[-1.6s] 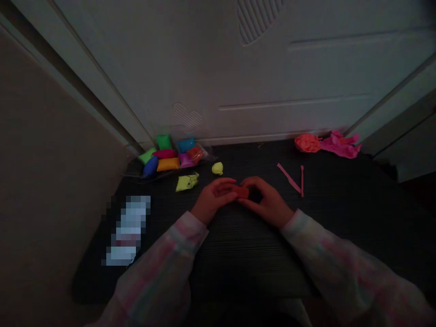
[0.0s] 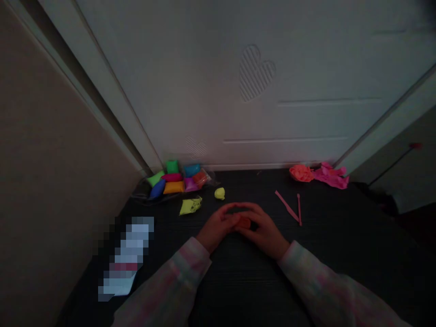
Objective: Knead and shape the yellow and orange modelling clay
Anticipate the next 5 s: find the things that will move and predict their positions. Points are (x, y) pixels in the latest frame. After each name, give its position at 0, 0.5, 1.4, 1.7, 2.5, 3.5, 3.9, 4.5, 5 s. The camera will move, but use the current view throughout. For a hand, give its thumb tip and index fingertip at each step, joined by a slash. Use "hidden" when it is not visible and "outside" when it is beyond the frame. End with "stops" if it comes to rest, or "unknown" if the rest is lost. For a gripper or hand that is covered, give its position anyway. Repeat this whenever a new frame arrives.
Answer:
orange clay lump: (243, 223) (240, 218) (240, 217) (240, 217) (239, 211) (237, 214) stops
left hand: (239, 216)/(240, 205) (241, 216)/(244, 214) (244, 217)/(245, 213) (240, 215)/(238, 217) (233, 211)/(235, 208) (234, 219)/(236, 212) (234, 220)/(239, 210) (234, 223)/(241, 215) (234, 222)/(242, 212)
right hand: (239, 228)/(233, 216) (233, 225)/(227, 212) (239, 223)/(235, 214) (239, 222)/(237, 214) (241, 218)/(239, 212) stops

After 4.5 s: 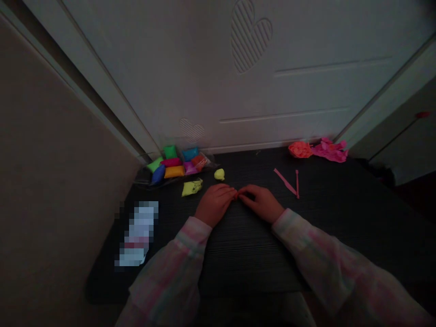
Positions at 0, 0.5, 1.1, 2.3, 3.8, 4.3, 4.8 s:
orange clay lump: (236, 194) (238, 194) (237, 195) (231, 195) (254, 129) (254, 146) (251, 152)
left hand: (233, 200)/(240, 193) (234, 200)/(241, 190) (234, 202)/(238, 194) (231, 198)/(230, 185) (220, 121)/(244, 112) unknown
right hand: (242, 198)/(236, 197) (242, 198)/(237, 197) (242, 197)/(237, 197) (243, 203)/(230, 191) (275, 152)/(283, 107) (273, 171)/(288, 113) (274, 182)/(270, 120)

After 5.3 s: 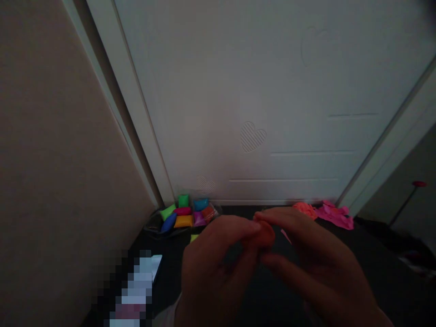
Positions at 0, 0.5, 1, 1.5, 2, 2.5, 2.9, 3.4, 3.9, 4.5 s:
orange clay lump: (262, 236) (262, 229) (265, 226) (227, 223) (249, 234) (249, 240) (224, 229) (235, 222) (239, 224) (255, 222)
left hand: (255, 250)/(261, 229) (256, 244)/(263, 216) (253, 247)/(254, 216) (219, 207)/(236, 213) (247, 224)/(259, 226) (240, 213)/(252, 250) (214, 200)/(224, 221) (225, 204)/(248, 203) (227, 207)/(250, 202) (245, 218)/(253, 201)
right hand: (267, 260)/(260, 220) (272, 243)/(260, 217) (271, 233)/(268, 220) (254, 231)/(246, 212) (245, 240)/(233, 213) (240, 238)/(232, 220) (246, 244)/(235, 211) (245, 235)/(236, 226) (247, 241)/(241, 234) (257, 240)/(258, 230)

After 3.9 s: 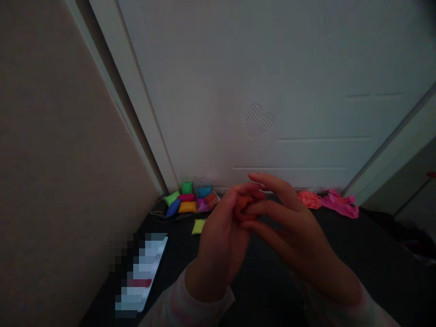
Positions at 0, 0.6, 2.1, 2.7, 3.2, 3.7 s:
orange clay lump: (244, 208) (261, 206) (215, 215) hidden hidden hidden
left hand: (232, 191)/(256, 186) (251, 201)/(259, 185) (210, 183)/(224, 216) (249, 195)/(260, 188) (256, 209)/(256, 186) (262, 208)/(275, 187)
right hand: (252, 224)/(245, 218) (263, 223)/(264, 213) (279, 211)/(272, 195) (304, 210)/(289, 192) (238, 290)/(219, 213) (282, 215)/(271, 174)

